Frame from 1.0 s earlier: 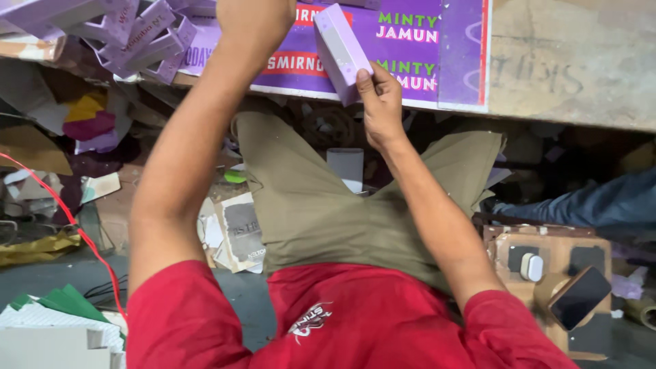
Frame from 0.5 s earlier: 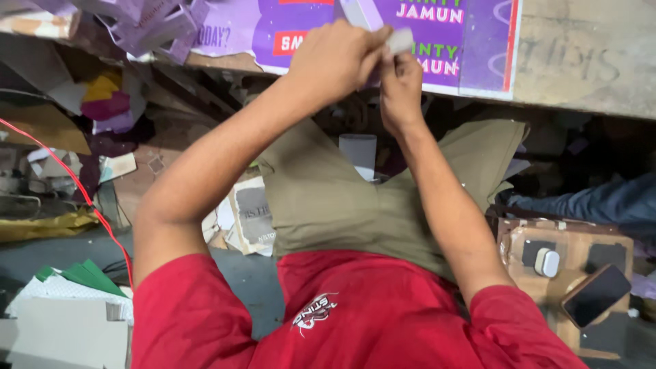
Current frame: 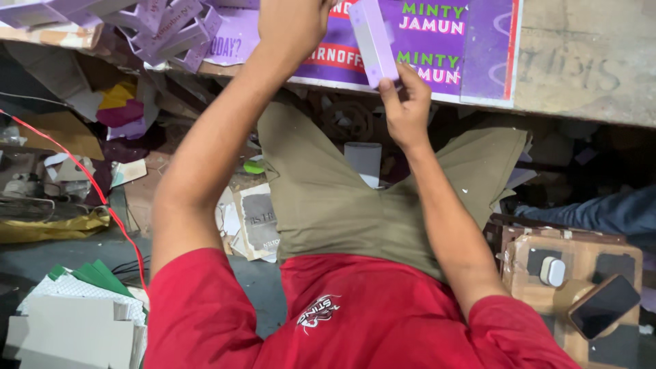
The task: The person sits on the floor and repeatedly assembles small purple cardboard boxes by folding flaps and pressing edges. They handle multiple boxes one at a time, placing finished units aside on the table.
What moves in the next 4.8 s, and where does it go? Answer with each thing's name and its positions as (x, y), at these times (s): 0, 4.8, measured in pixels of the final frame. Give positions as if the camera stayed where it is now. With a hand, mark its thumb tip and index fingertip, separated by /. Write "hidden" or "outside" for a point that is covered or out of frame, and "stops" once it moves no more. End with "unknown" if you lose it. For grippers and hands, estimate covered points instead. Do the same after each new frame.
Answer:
right hand: (380, 80)/(380, 66) (377, 135)/(380, 125)

